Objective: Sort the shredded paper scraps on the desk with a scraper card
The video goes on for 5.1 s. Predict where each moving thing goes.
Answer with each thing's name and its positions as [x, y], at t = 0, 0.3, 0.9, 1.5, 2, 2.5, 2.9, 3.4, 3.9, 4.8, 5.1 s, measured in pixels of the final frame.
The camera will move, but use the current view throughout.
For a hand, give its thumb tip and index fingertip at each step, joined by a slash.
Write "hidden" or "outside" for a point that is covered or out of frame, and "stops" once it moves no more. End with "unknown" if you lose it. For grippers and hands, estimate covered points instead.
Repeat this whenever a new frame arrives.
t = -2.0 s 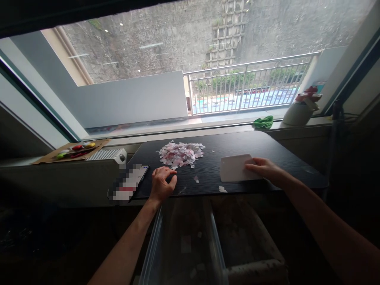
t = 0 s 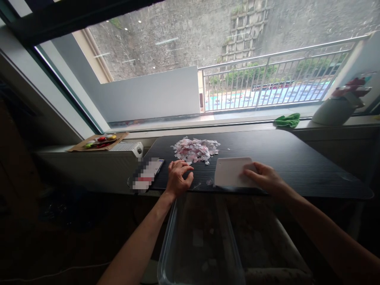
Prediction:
pale pink scraper card: [233, 173] [231, 167] [224, 173] [224, 153] [220, 156] [228, 163] [226, 165] [227, 164] [225, 163] [240, 161] [249, 169]
left hand: [191, 173]/[194, 171] [191, 172]/[193, 171] [191, 172]/[193, 171] [190, 173]/[193, 171] [190, 172]/[193, 171] [191, 173]/[193, 171] [200, 181]/[205, 176] [203, 184]/[208, 180] [204, 184]/[207, 182] [197, 177]/[200, 173] [187, 173]/[189, 170]
right hand: [243, 170]/[241, 169] [238, 166]/[238, 165] [231, 172]/[232, 170] [230, 155]/[231, 153] [226, 158]/[227, 156] [237, 163]/[236, 162] [235, 166]/[235, 167] [237, 164]/[237, 165] [234, 165]/[235, 164] [251, 163]/[251, 162] [258, 167]/[257, 166]

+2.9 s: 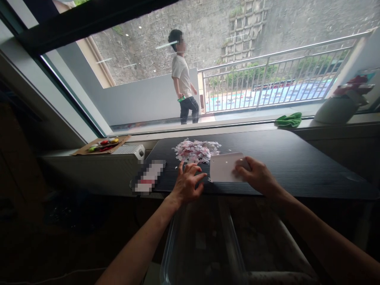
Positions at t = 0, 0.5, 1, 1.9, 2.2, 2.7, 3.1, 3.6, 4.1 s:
pale pink scraper card: [227, 167] [228, 166] [227, 165] [242, 163] [251, 171] [254, 176] [232, 175] [218, 174] [215, 177]
left hand: [202, 184]/[207, 178] [205, 186]/[210, 183] [206, 186]/[209, 184] [199, 179]/[201, 175] [188, 176]/[190, 173] stops
right hand: [237, 168]/[237, 168] [238, 166]/[239, 167] [236, 166]/[237, 166] [252, 164]/[253, 164] [260, 168]/[260, 168] [261, 174]/[261, 171] [241, 170]/[238, 167] [225, 172]/[225, 171] [221, 174]/[221, 171]

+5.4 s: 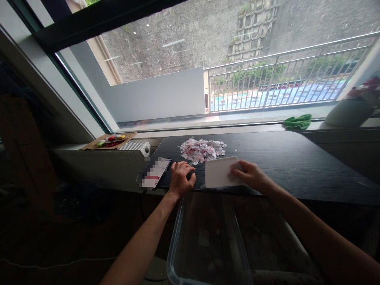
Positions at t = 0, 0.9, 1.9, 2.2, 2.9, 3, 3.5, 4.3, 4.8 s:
pale pink scraper card: [223, 172] [221, 177] [231, 169] [231, 168] [232, 169] [232, 169] [225, 154] [233, 161] [233, 171]
left hand: [193, 174]/[196, 172] [193, 174]/[196, 172] [202, 193]/[204, 189] [202, 188]/[203, 190] [201, 198]/[205, 200] [201, 191]/[202, 195] [192, 171]/[192, 167] [192, 172]/[193, 170] [192, 172]/[193, 170]
right hand: [230, 171]/[231, 170] [229, 174]/[232, 174] [238, 169]/[239, 167] [239, 169]/[239, 168] [239, 170]/[239, 169] [241, 169]/[240, 169] [235, 153]/[233, 152] [242, 160]/[242, 159] [240, 169]/[239, 168]

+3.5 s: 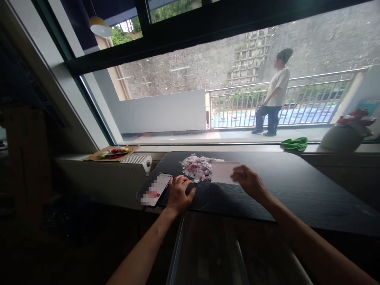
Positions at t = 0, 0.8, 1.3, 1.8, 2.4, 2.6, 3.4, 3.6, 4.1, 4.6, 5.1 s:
pale pink scraper card: [226, 173] [234, 180] [234, 190] [234, 188] [230, 172] [221, 172] [249, 187] [248, 180] [262, 186] [262, 197] [258, 196]
right hand: [236, 172]/[234, 171] [243, 179]/[243, 179] [242, 189]/[240, 188] [243, 186]/[241, 184] [237, 173]/[237, 173] [228, 173]/[227, 171] [258, 184]/[256, 182] [256, 181]/[255, 179] [270, 187]/[268, 184] [273, 195]/[269, 192] [269, 195]/[265, 192]

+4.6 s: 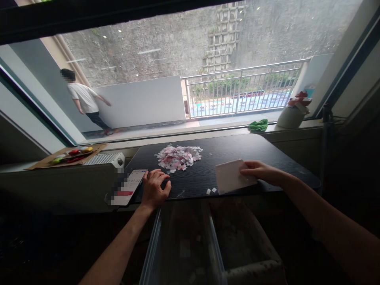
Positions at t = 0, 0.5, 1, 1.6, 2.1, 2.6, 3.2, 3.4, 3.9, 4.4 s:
pale pink scraper card: [232, 176] [228, 176] [220, 173] [226, 169] [196, 160] [203, 160] [205, 163] [204, 165] [195, 169] [205, 165]
right hand: [239, 173]/[237, 171] [236, 173]/[233, 171] [226, 172]/[226, 169] [233, 167]/[232, 165] [202, 159]/[202, 158] [209, 161]/[209, 160] [212, 162]/[213, 162] [210, 164]/[212, 165] [205, 167]/[206, 168] [212, 166]/[213, 166]

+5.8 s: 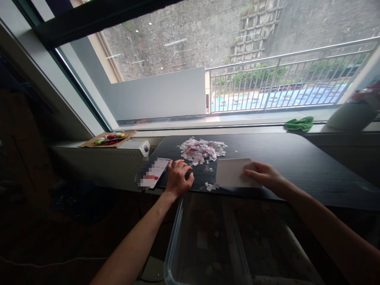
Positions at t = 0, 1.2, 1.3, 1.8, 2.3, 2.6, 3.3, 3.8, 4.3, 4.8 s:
pale pink scraper card: [234, 173] [276, 173] [278, 173] [275, 180] [269, 176] [273, 175] [279, 169] [274, 179] [249, 163] [230, 164]
right hand: [242, 172]/[242, 170] [285, 174]/[284, 170] [289, 173]/[288, 169] [287, 179]/[284, 176] [283, 175]/[277, 172] [288, 175]/[281, 170] [289, 171]/[288, 168] [287, 178]/[281, 174] [259, 164]/[257, 162] [235, 166]/[236, 164]

